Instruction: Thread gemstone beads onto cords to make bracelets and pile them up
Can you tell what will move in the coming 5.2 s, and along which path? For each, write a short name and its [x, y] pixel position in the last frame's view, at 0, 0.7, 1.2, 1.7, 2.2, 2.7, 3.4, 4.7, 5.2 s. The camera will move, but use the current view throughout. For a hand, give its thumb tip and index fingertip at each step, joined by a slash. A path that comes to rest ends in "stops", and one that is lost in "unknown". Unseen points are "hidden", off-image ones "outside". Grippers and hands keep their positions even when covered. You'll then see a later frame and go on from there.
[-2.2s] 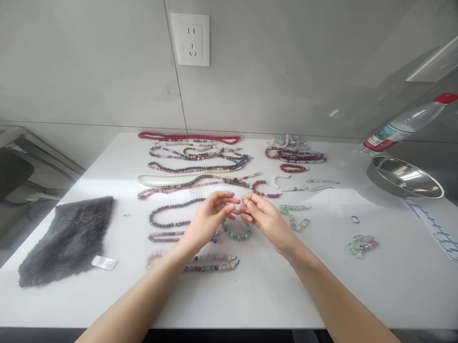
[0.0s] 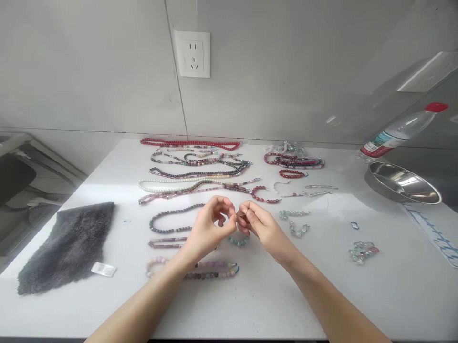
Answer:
left hand: [238, 217]/[232, 208] [238, 218]/[233, 210] [235, 213]/[226, 206] [233, 209]/[224, 203] [236, 208]/[228, 205] [239, 211]/[232, 208] [230, 215]/[234, 212] [239, 217]/[235, 218] [238, 219]/[234, 219]
right hand: [243, 205]/[247, 218] [244, 205]/[248, 218] [244, 204]/[240, 209] [235, 209]/[234, 209] [239, 210]/[240, 213] [239, 209]/[239, 213] [237, 212]/[237, 213] [243, 210]/[246, 222] [243, 211]/[246, 224]

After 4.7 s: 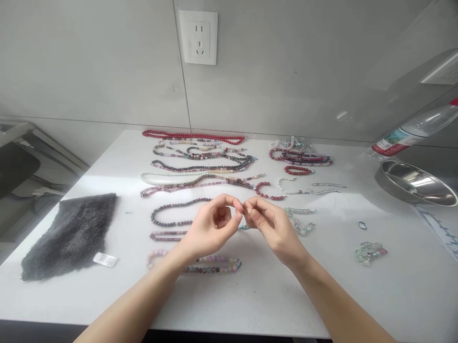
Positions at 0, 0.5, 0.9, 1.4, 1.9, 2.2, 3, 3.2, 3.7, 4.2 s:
left hand: [244, 213]/[240, 213] [243, 215]/[238, 215] [241, 205]/[233, 202] [236, 201]/[226, 195] [237, 205]/[227, 198] [240, 207]/[230, 197] [242, 206]/[241, 210] [244, 209]/[244, 213] [243, 208]/[240, 215] [237, 210]/[242, 212]
right hand: [249, 206]/[251, 219] [249, 207]/[251, 220] [249, 206]/[250, 214] [242, 212]/[243, 209] [241, 212]/[241, 210] [241, 214]/[243, 211] [246, 209]/[246, 208] [247, 206]/[248, 207] [247, 209]/[246, 208] [243, 212]/[237, 209]

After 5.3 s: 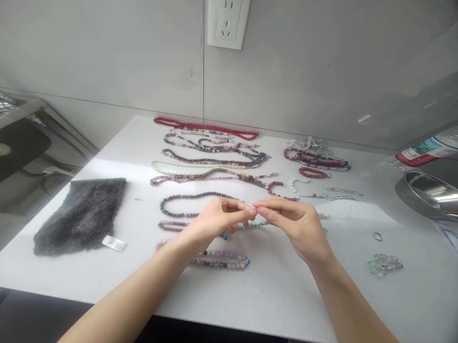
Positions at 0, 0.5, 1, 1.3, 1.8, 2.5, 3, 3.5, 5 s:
small silver jewelry clasp: [255, 209] [256, 219] [252, 210] [251, 209] [252, 211] [250, 207] [248, 211] [252, 212] [252, 211]
left hand: [256, 212]/[253, 222] [260, 224]/[252, 234] [254, 208]/[250, 219] [254, 209]/[251, 217] [254, 211]/[254, 218] [250, 208]/[254, 212] [251, 211]/[252, 219] [255, 209]/[250, 218] [251, 210]/[252, 216]
right hand: [260, 209]/[255, 208] [259, 219]/[260, 224] [257, 211]/[254, 213] [256, 213]/[253, 208] [262, 214]/[254, 214] [264, 215]/[253, 208] [261, 218]/[250, 210] [260, 218]/[257, 212] [262, 218]/[252, 216]

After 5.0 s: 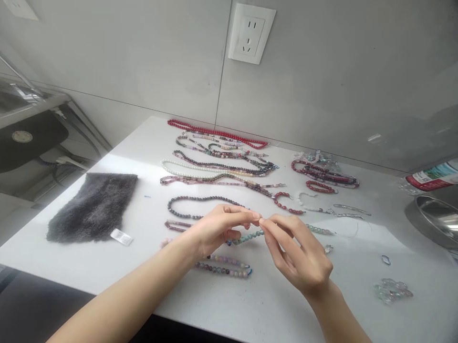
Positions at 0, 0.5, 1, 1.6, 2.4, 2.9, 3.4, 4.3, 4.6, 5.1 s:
small silver jewelry clasp: [260, 219] [258, 218] [262, 216] [266, 215] [268, 218] [267, 217] [270, 218] [272, 224] [274, 224] [271, 228]
left hand: [260, 218]/[260, 224] [261, 214]/[253, 228] [267, 210]/[262, 223] [268, 211]/[265, 221] [268, 214]/[267, 219] [264, 213]/[266, 216] [266, 217]/[267, 220] [267, 225]/[268, 225] [269, 223]/[265, 225] [268, 227]/[259, 229]
right hand: [269, 228]/[261, 224] [271, 227]/[263, 222] [268, 222]/[266, 222] [266, 221]/[264, 222] [267, 224]/[269, 227] [270, 219]/[263, 219] [272, 217]/[271, 225] [278, 221]/[280, 229] [278, 224]/[281, 230] [275, 229]/[278, 235]

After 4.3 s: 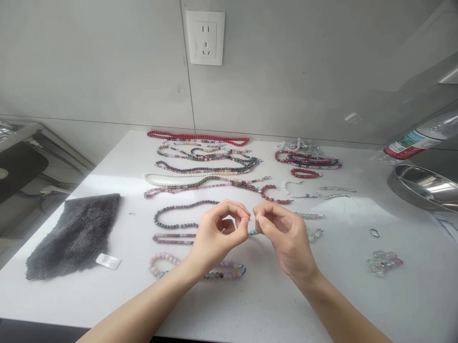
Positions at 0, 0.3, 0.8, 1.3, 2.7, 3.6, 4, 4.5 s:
left hand: [248, 221]/[249, 222] [249, 219]/[246, 221] [250, 223]/[240, 227] [246, 222]/[237, 226] [248, 223]/[247, 227] [246, 238]/[248, 236] [246, 238]/[249, 236] [243, 208]/[243, 213]
right hand: [258, 215]/[261, 223] [258, 218]/[261, 224] [256, 223]/[258, 229] [253, 223]/[249, 217] [252, 214]/[252, 217] [256, 212]/[255, 213] [257, 210]/[256, 212] [255, 212]/[253, 215]

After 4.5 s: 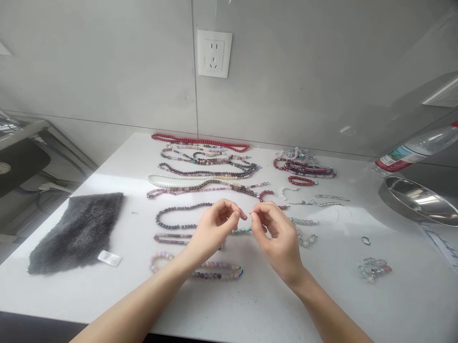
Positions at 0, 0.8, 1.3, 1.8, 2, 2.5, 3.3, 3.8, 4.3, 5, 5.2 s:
left hand: [243, 211]/[243, 216] [249, 218]/[241, 213] [248, 217]/[237, 212] [247, 218]/[239, 214] [248, 224]/[243, 216] [250, 222]/[244, 222] [234, 221]/[240, 226] [231, 219]/[244, 228] [236, 217]/[240, 221] [246, 217]/[241, 222] [246, 219]/[241, 223]
right hand: [254, 215]/[252, 218] [252, 216]/[248, 218] [250, 218]/[244, 205] [249, 217]/[250, 220] [251, 217]/[251, 220] [250, 218]/[249, 221] [250, 219]/[250, 223] [247, 216]/[247, 222] [251, 219]/[250, 223] [254, 215]/[251, 220] [254, 215]/[251, 219]

